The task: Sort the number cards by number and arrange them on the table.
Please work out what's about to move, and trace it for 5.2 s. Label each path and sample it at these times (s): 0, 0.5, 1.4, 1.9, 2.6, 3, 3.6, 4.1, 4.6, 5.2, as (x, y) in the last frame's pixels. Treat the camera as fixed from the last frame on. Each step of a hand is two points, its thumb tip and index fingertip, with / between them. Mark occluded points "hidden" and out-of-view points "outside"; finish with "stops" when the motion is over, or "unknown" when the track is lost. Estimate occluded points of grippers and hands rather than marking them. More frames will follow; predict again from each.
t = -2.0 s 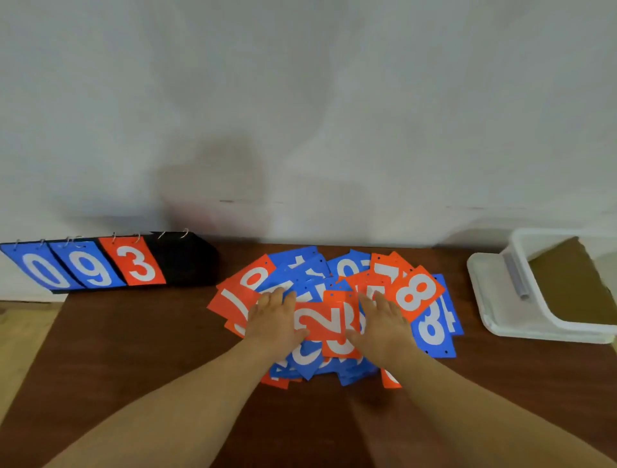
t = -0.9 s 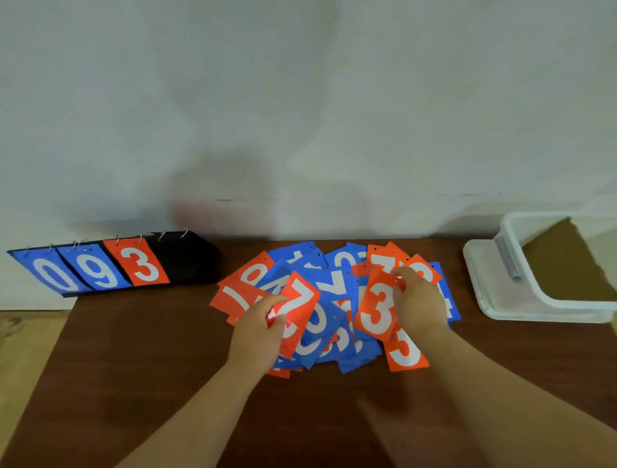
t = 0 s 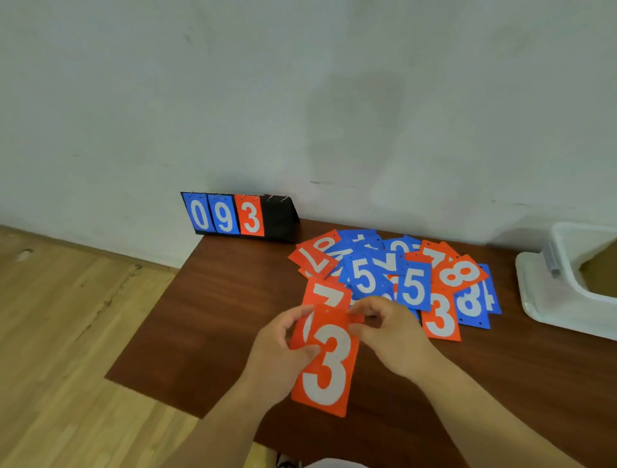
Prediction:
red number 2 card: (320, 311) (281, 302) (237, 314) (235, 328) stops
red number 3 card: (327, 362) (253, 351) (160, 322) (185, 321) (287, 344) (276, 344) (273, 333) stops
blue number 5 card: (363, 275) (363, 275) (363, 275) (363, 275) (363, 275) (363, 275) (363, 275) (360, 277) (362, 279) (356, 262)
blue number 5 card: (414, 286) (414, 286) (414, 286) (414, 286) (414, 286) (414, 286) (414, 286) (413, 285) (413, 289) (440, 285)
left hand: (323, 340)/(312, 308) (246, 327)/(251, 307) (147, 304)/(153, 296) (176, 305)/(178, 295) (232, 345)/(249, 317) (234, 346)/(248, 318) (283, 319)/(289, 292) (373, 284)/(358, 259) (374, 287)/(360, 263) (354, 258)/(353, 247)
right hand: (350, 323)/(348, 312) (299, 288)/(291, 280) (229, 327)/(238, 305) (223, 338)/(233, 317) (281, 345)/(293, 328) (268, 343)/(283, 323) (331, 326)/(347, 310) (410, 295)/(426, 286) (408, 292)/(424, 278) (447, 283)/(454, 272)

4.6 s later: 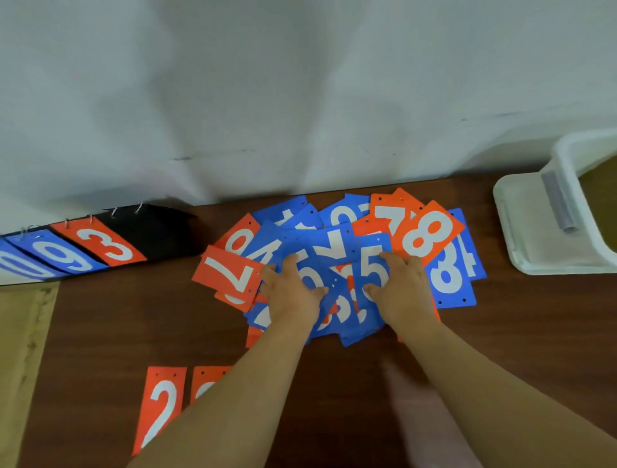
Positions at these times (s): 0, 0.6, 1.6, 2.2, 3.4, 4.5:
blue number 5 card: (307, 272) (286, 277) outside outside outside outside
blue number 5 card: (373, 268) (410, 277) outside outside hidden hidden
left hand: (324, 286)/(296, 256) (279, 281)/(273, 263) outside outside outside/(294, 427) (306, 328)/(300, 305)
right hand: (368, 282)/(384, 253) (421, 279)/(427, 258) outside/(343, 454) outside (362, 463)/(366, 418) (402, 321)/(419, 298)

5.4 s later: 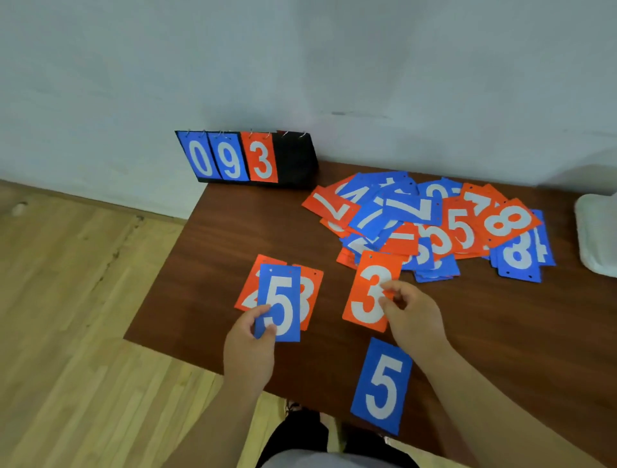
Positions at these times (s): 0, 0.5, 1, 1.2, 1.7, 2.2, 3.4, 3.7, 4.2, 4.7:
blue number 5 card: (279, 303) (234, 298) (281, 298) (331, 318) (380, 381) (377, 386) (384, 382) stops
red number 3 card: (372, 291) (297, 297) stops
red number 7 card: (331, 206) (331, 206) (331, 206) (331, 206) (331, 206) (331, 206) (332, 209) (335, 214) (335, 208) (367, 256)
blue number 7 card: (412, 209) (412, 209) (412, 209) (412, 209) (412, 209) (412, 209) (404, 210) (407, 213) (417, 207) (446, 297)
left hand: (274, 316)/(270, 301) (227, 313)/(223, 300) (267, 313)/(269, 298) (313, 333)/(319, 316) (365, 376)/(374, 354) (367, 380)/(374, 355) (329, 214)/(341, 193) (328, 215)/(344, 193) (336, 194)/(348, 180) (359, 242)/(368, 223)
right hand: (382, 296)/(382, 280) (303, 300)/(308, 285) (304, 296)/(306, 291) (354, 314)/(356, 306) (397, 372)/(397, 360) (393, 379)/(397, 359) (398, 209)/(423, 206) (398, 212)/(427, 207) (429, 206)/(434, 194) (467, 273)/(469, 265)

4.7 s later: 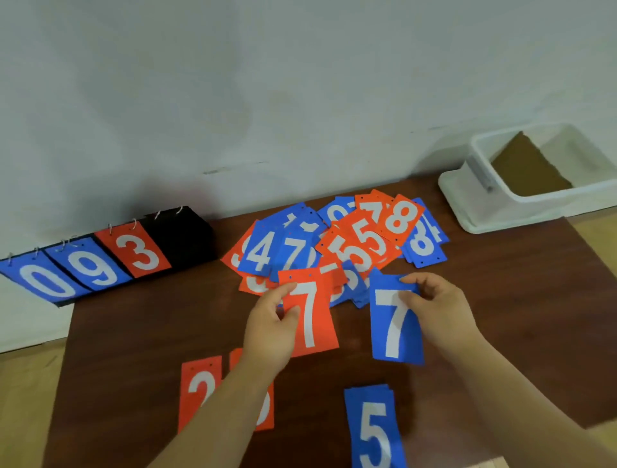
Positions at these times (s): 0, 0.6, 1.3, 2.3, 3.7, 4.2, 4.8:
red number 7 card: (308, 312) (422, 387) (409, 391) (436, 329) (437, 322) stops
blue number 7 card: (395, 318) (529, 406) (516, 422) (512, 405) stops
blue number 7 card: (291, 254) (291, 254) (291, 254) (291, 254) (290, 257) (289, 255) (329, 254)
left hand: (295, 305)/(296, 281) (425, 395)/(416, 358) (411, 393)/(394, 360) (436, 333)/(420, 309) (270, 263)/(252, 241) (269, 265)/(249, 235) (251, 249)/(253, 239)
right hand: (403, 291)/(402, 283) (514, 378)/(507, 357) (475, 379)/(474, 368) (454, 318)/(445, 302) (285, 263)/(303, 237) (304, 253)/(305, 232) (344, 251)/(341, 232)

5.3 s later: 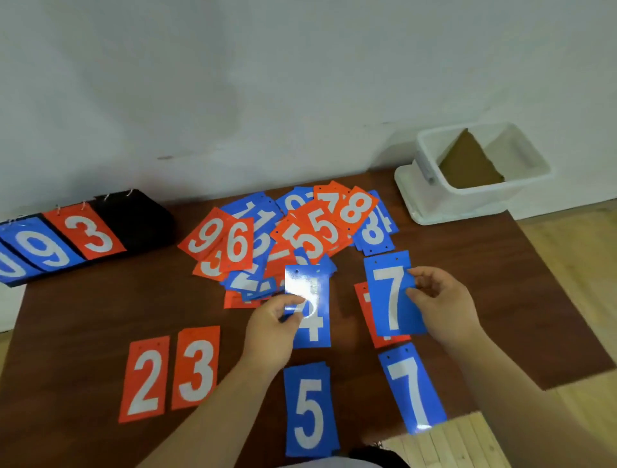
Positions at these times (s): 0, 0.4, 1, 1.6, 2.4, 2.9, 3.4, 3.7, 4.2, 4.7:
blue number 4 card: (308, 306) (351, 375) (295, 427) (259, 427) stops
blue number 7 card: (394, 294) (414, 395) (416, 388) (414, 373) stops
red number 8 card: (355, 207) (355, 207) (355, 207) (355, 207) (355, 207) (357, 210) (362, 215) (378, 233) (404, 239) (373, 281)
red number 5 card: (323, 225) (323, 225) (323, 225) (323, 225) (323, 225) (325, 228) (325, 230) (327, 232) (347, 218) (335, 261)
left hand: (299, 311)/(304, 300) (342, 379)/(345, 361) (289, 433)/(285, 412) (265, 436)/(252, 405) (283, 329)/(268, 304) (332, 228)/(315, 200) (332, 225)/(323, 201) (335, 224)/(324, 199) (359, 211)/(357, 185) (345, 244)/(327, 216)
right hand: (410, 288)/(409, 273) (434, 389)/(426, 377) (384, 389)/(381, 369) (307, 419)/(304, 378) (360, 320)/(361, 304) (355, 217)/(366, 197) (376, 205)/(375, 197) (396, 221)/(395, 213) (425, 234)/(430, 223) (394, 266)/(386, 250)

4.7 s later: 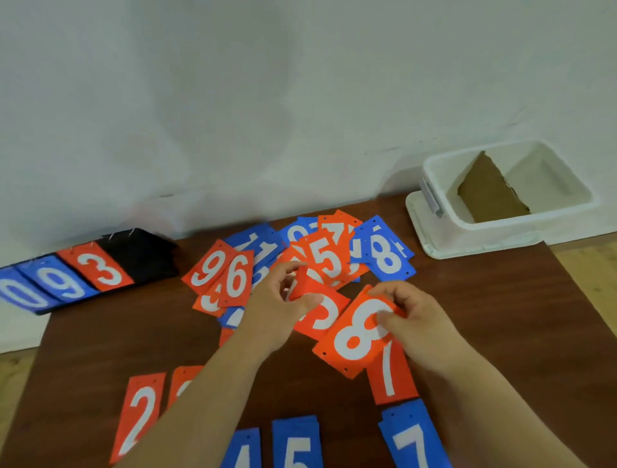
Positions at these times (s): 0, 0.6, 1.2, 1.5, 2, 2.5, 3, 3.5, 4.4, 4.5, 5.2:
red number 8 card: (360, 331) (180, 462) outside outside outside (153, 441) (262, 427) (407, 426) (442, 349) (443, 350) (425, 357)
red number 5 card: (317, 307) (158, 400) (214, 398) (284, 383) (283, 382) (279, 381) (281, 377) stops
left hand: (323, 291)/(305, 260) (154, 414)/(124, 364) outside/(173, 448) outside/(161, 445) outside (147, 440)/(147, 422) (248, 414)/(256, 400) (373, 361)/(372, 346) (397, 393)/(387, 349) (398, 395)/(388, 350) (219, 367)/(205, 342)
right hand: (381, 317)/(369, 299) (201, 409)/(182, 404) (245, 434)/(244, 418) (311, 410)/(315, 409) (295, 392)/(292, 383) (277, 391)/(283, 377) (299, 408)/(299, 391) (431, 401)/(419, 396) (449, 354)/(441, 334) (447, 354)/(442, 334) (297, 335)/(306, 307)

